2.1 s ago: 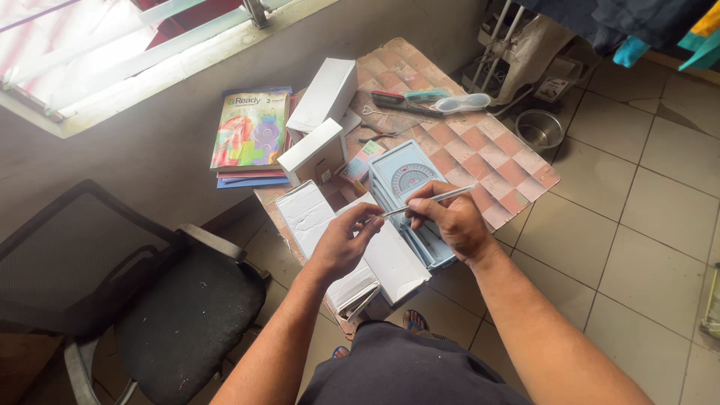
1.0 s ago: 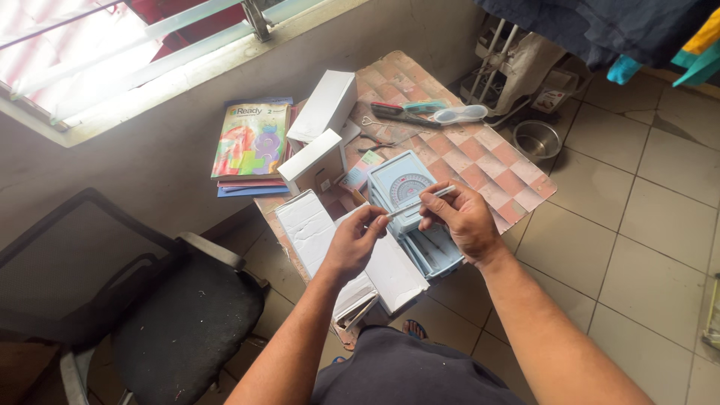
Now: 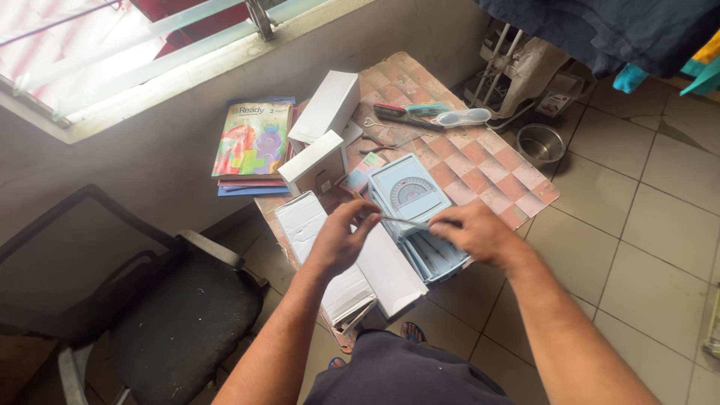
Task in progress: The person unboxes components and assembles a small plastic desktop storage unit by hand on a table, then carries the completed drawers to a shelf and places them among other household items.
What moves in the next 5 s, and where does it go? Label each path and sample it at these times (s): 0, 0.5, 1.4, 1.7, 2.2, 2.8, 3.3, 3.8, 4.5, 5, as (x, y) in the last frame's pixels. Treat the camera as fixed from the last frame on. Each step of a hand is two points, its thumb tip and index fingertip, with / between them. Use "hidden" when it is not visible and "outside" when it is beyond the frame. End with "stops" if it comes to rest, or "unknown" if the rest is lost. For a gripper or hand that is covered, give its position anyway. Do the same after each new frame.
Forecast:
clear-barreled pen: (414, 224) (412, 185) (403, 191) stops
clear-barreled pen: hidden hidden hidden hidden (380, 205) (347, 202) (416, 172) (348, 221) (338, 230) (343, 229)
left hand: (381, 218)/(379, 212) (356, 231)/(353, 211) (337, 237)/(336, 220) (336, 237)/(336, 223) (354, 233)/(354, 221) (337, 229)/(343, 230) (305, 251)/(313, 258) (319, 235)/(320, 239) (315, 240)/(316, 244) (313, 242)/(315, 245)
right hand: (434, 232)/(431, 225) (426, 199)/(431, 202) (432, 246)/(435, 243) (436, 248)/(448, 243) (373, 215)/(372, 214) (340, 218)/(340, 218) (412, 176)/(412, 179) (344, 231)/(345, 228) (334, 243)/(338, 238) (342, 241)/(345, 238)

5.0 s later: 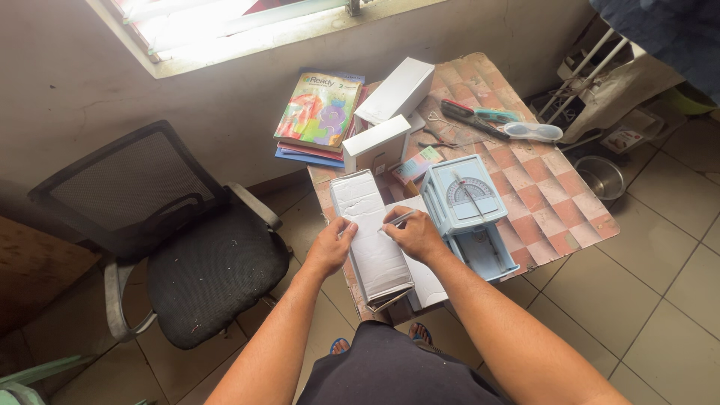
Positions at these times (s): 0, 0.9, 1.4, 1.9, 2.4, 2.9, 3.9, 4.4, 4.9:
clear-barreled pen: (398, 219) (471, 204) (499, 205) (546, 200) (572, 185) (514, 192) stops
left hand: (355, 226)/(353, 229) (398, 220)/(396, 211) (413, 224)/(412, 215) (438, 219)/(438, 211) (434, 193)/(426, 155) (418, 229)/(418, 214) (414, 231)/(415, 220) (411, 235)/(414, 225) (431, 226)/(431, 212)
right hand: (385, 230)/(387, 227) (423, 204)/(420, 205) (439, 208)/(436, 210) (455, 203)/(452, 204) (502, 200)/(499, 199) (479, 210)/(481, 211) (459, 252)/(467, 251) (464, 252)/(475, 249) (467, 238)/(465, 239)

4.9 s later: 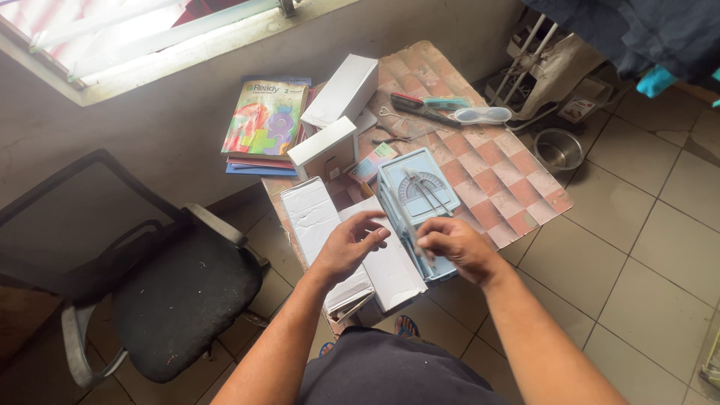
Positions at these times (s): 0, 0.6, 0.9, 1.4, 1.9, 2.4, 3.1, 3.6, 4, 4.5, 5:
clear-barreled pen: (414, 232) (385, 210) (369, 212) (404, 167) (363, 213) (352, 224) (366, 214) (383, 205) (431, 215) (536, 171) (558, 175)
left hand: (385, 233)/(387, 218) (382, 233)/(385, 225) (373, 231)/(374, 243) (322, 227)/(330, 238) (337, 227)/(340, 236) (336, 229)/(339, 236) (345, 236)/(339, 228) (364, 228)/(359, 218) (392, 231)/(391, 220) (432, 202)/(429, 198) (454, 177)/(455, 154)
right hand: (423, 243)/(422, 244) (385, 225)/(383, 220) (382, 215)/(377, 217) (425, 169)/(421, 175) (373, 214)/(372, 211) (361, 226)/(361, 224) (374, 216)/(374, 216) (386, 202)/(383, 205) (402, 212)/(395, 213) (465, 168)/(449, 182) (502, 192)/(496, 189)

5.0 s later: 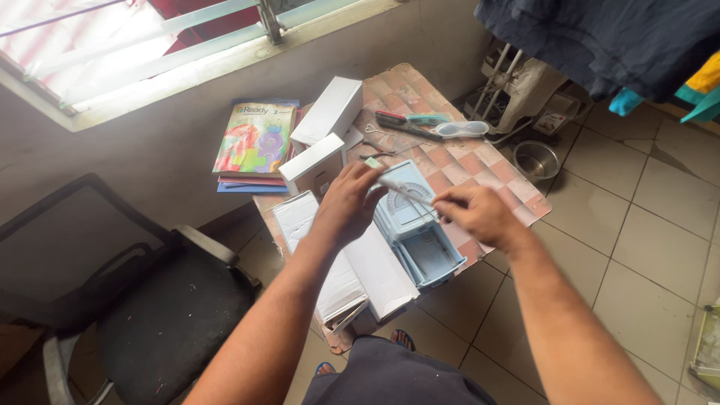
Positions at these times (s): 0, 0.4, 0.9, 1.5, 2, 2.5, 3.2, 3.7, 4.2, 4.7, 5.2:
clear-barreled pen: (414, 196) (427, 198) (433, 197) stops
clear-barreled pen: hidden hidden hidden hidden hidden (419, 253) (380, 212) (383, 198) (443, 159) (375, 207) (353, 232)
left hand: (386, 190)/(387, 168) (371, 239)/(370, 218) (369, 236)/(370, 218) (370, 237)/(371, 221) (366, 239)/(368, 226) (362, 240)/(364, 235) (360, 235)/(361, 224) (357, 221)/(365, 233) (308, 252)/(311, 254) (324, 253)/(323, 254) (324, 251)/(323, 253)
right hand: (439, 204)/(436, 201) (437, 206)/(440, 208) (439, 206)/(441, 206) (433, 251)/(436, 251) (418, 255)/(426, 253) (419, 245)/(419, 253) (365, 219)/(364, 220) (365, 202)/(365, 211) (430, 158)/(428, 167) (364, 209)/(366, 207) (343, 237)/(345, 232)

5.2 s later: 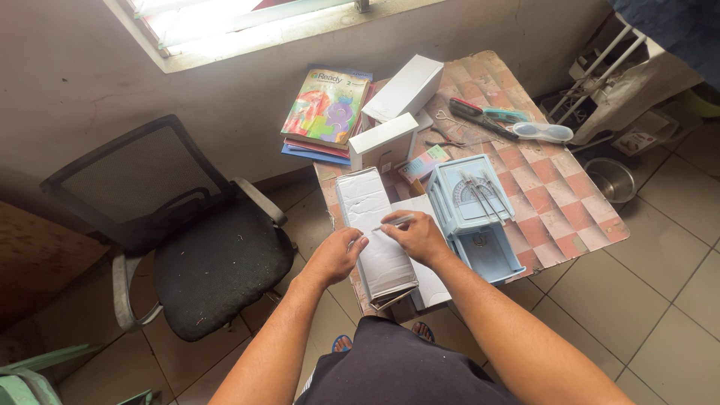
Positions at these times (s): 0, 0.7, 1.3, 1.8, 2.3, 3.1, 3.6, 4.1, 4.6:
clear-barreled pen: (394, 223) (409, 215) (419, 219) (479, 222) (508, 218) (537, 200) (530, 196) stops
left hand: (366, 239)/(362, 241) (366, 241)/(361, 235) (383, 237)/(382, 227) (415, 240)/(414, 238) (441, 219)/(442, 182) (411, 250)/(409, 240) (413, 252)/(413, 242) (411, 254)/(411, 245) (408, 256)/(408, 248)
right hand: (385, 227)/(386, 222) (398, 219)/(395, 217) (403, 221)/(400, 221) (431, 226)/(426, 227) (479, 241)/(478, 235) (501, 223)/(503, 223) (467, 219)/(473, 220) (455, 264)/(459, 256) (448, 259)/(458, 259)

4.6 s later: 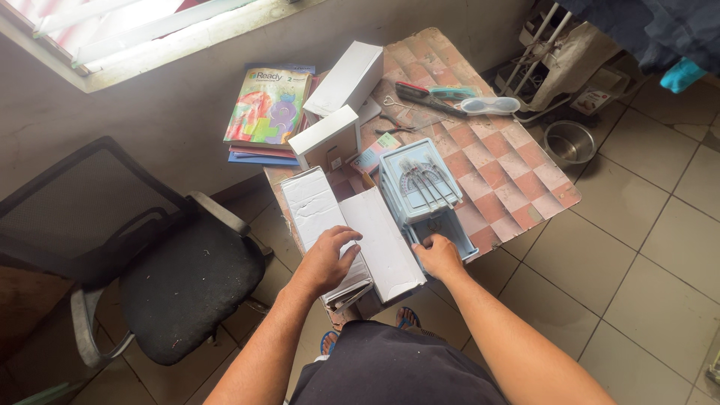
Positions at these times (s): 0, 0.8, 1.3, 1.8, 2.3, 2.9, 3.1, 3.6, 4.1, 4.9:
clear-barreled pen: (415, 240) (393, 240) (363, 225) (355, 233) (332, 220) (330, 217) (333, 215) (324, 222) (334, 217) (426, 257)
left hand: (358, 248)/(360, 239) (382, 238)/(384, 218) (372, 227)/(372, 216) (373, 238)/(375, 236) (330, 206)/(341, 203) (337, 209)/(342, 202) (339, 207)/(345, 208) (357, 217)/(362, 204) (330, 206)/(336, 203) (427, 271)/(427, 273)
right hand: (415, 246)/(427, 245) (430, 243)/(426, 241) (419, 210)/(416, 208) (405, 201)/(411, 214) (407, 212)/(404, 206) (412, 210)/(406, 205) (416, 206)/(410, 203) (385, 216)/(382, 211) (404, 213)/(401, 205) (468, 228)/(465, 220)

